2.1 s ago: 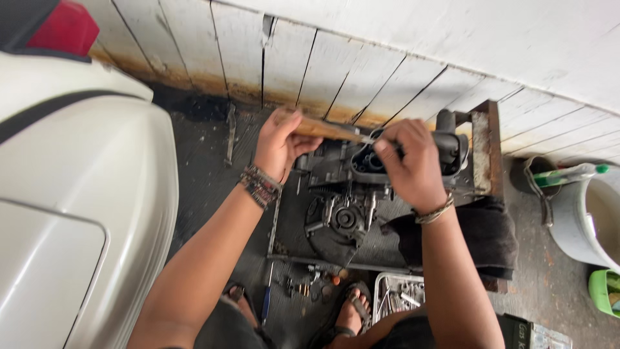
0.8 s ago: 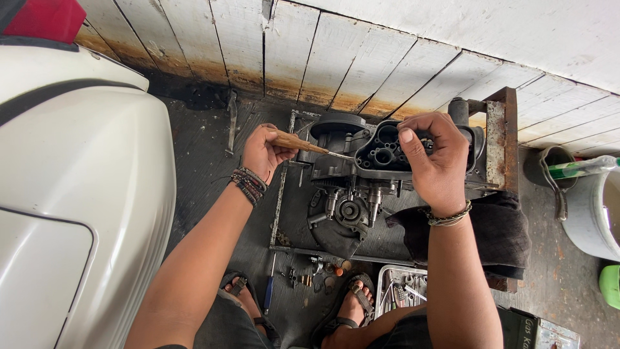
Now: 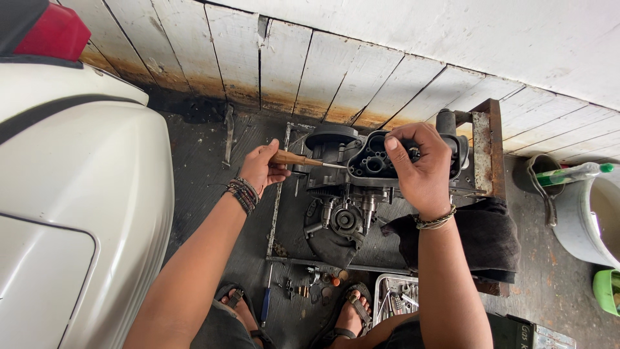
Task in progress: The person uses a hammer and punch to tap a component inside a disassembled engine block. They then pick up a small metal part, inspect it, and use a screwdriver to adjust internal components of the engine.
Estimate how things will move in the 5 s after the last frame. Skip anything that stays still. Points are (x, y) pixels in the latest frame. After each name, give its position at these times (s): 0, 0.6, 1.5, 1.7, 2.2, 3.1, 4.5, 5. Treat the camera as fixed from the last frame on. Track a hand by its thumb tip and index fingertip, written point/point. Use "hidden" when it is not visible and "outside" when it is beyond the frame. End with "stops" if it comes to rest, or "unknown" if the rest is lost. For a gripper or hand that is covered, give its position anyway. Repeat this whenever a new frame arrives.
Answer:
orange-handled screwdriver: (307, 162) (303, 156) (305, 157) (306, 158) (300, 156) (390, 148) (390, 143) (390, 142)
left hand: (276, 141)/(277, 152) (274, 134)/(273, 144) (269, 141)/(275, 143) (271, 137)/(275, 146) (262, 134)/(263, 144) (324, 148)/(338, 146) (348, 162)/(351, 165) (346, 163)/(350, 163)
right hand: (393, 133)/(391, 140) (394, 133)/(391, 140) (394, 132)/(391, 139) (394, 132)/(391, 140) (393, 132)/(390, 139) (439, 127)/(416, 143) (447, 124)/(422, 137) (447, 123)/(421, 136)

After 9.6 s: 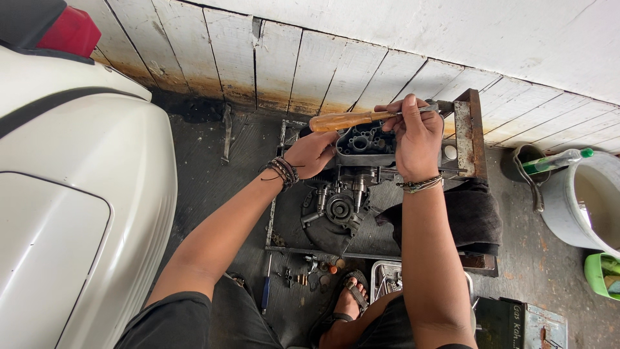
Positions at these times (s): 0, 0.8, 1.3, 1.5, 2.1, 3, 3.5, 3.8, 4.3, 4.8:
orange-handled screwdriver: (369, 116) (371, 117) (371, 117) (375, 116) (372, 117) (378, 116) (430, 212) (420, 292) (342, 296) (333, 295)
small brass needle screw: hidden hidden hidden hidden hidden (318, 137) (316, 178) (329, 231) (319, 266) (306, 272)
left hand: (336, 147)/(340, 148) (334, 146)/(339, 150) (334, 148)/(339, 149) (332, 147)/(337, 148) (334, 147)/(341, 149) (318, 137)/(320, 132) (311, 181)/(312, 176) (324, 232)/(325, 228) (316, 265)/(318, 260) (302, 274)/(303, 272)
right hand: (412, 96)/(393, 110) (414, 96)/(397, 109) (413, 97)/(394, 110) (412, 97)/(392, 112) (411, 96)/(391, 111) (417, 96)/(397, 108) (472, 183)/(439, 181) (441, 234)/(418, 244) (340, 260)/(343, 272) (338, 268)/(344, 274)

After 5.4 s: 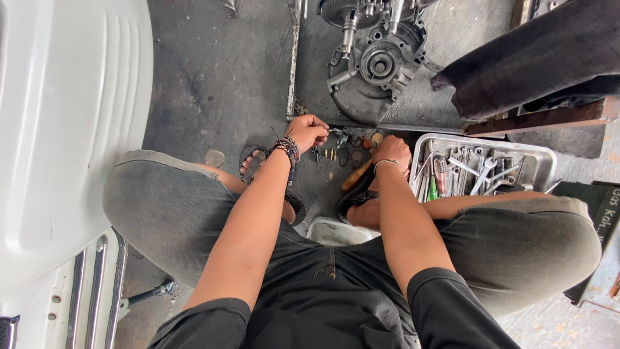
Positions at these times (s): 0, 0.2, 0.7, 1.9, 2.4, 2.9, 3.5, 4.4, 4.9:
small brass needle screw: (330, 130) (335, 119) (361, 76) (373, 62) (376, 60) (378, 57) stops
small metal coil spring: hidden hidden (359, 77) (374, 63) (376, 61) (379, 57) stops
left hand: (324, 131)/(327, 129) (330, 121)/(333, 118) (355, 79)/(354, 71) (366, 63)/(369, 54) (368, 58)/(375, 53) (369, 56)/(376, 41) (372, 53)/(377, 43) (374, 48)/(379, 49) (377, 55)/(383, 49)
right hand: (376, 152)/(387, 150) (377, 153)/(388, 150) (378, 74)/(370, 73) (383, 62)/(378, 57) (385, 60)/(381, 55) (389, 57)/(385, 50) (390, 54)/(390, 51) stops

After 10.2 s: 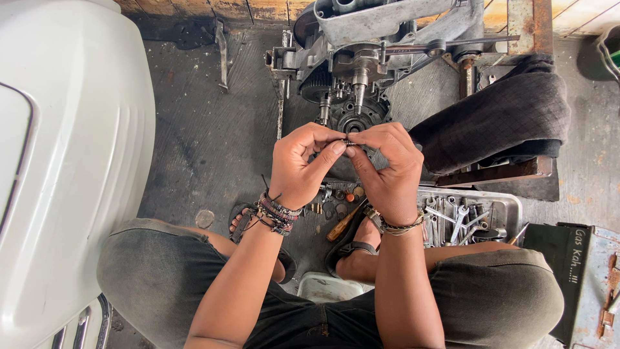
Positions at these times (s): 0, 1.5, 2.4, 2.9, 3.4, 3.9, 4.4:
small brass needle screw: (348, 142) (317, 140) (288, 136) (294, 131) (323, 119) (342, 142) (349, 144)
left hand: (343, 141)/(347, 137) (312, 141)/(310, 136) (287, 140)/(284, 139) (293, 136)/(291, 133) (314, 118)/(314, 108) (334, 147)/(336, 137) (339, 149)/(341, 146)
right hand: (349, 142)/(351, 138) (362, 152)/(358, 148) (316, 198)/(317, 200) (310, 202)/(316, 201) (350, 134)/(343, 127) (346, 141)/(352, 143) (378, 126)/(370, 158)

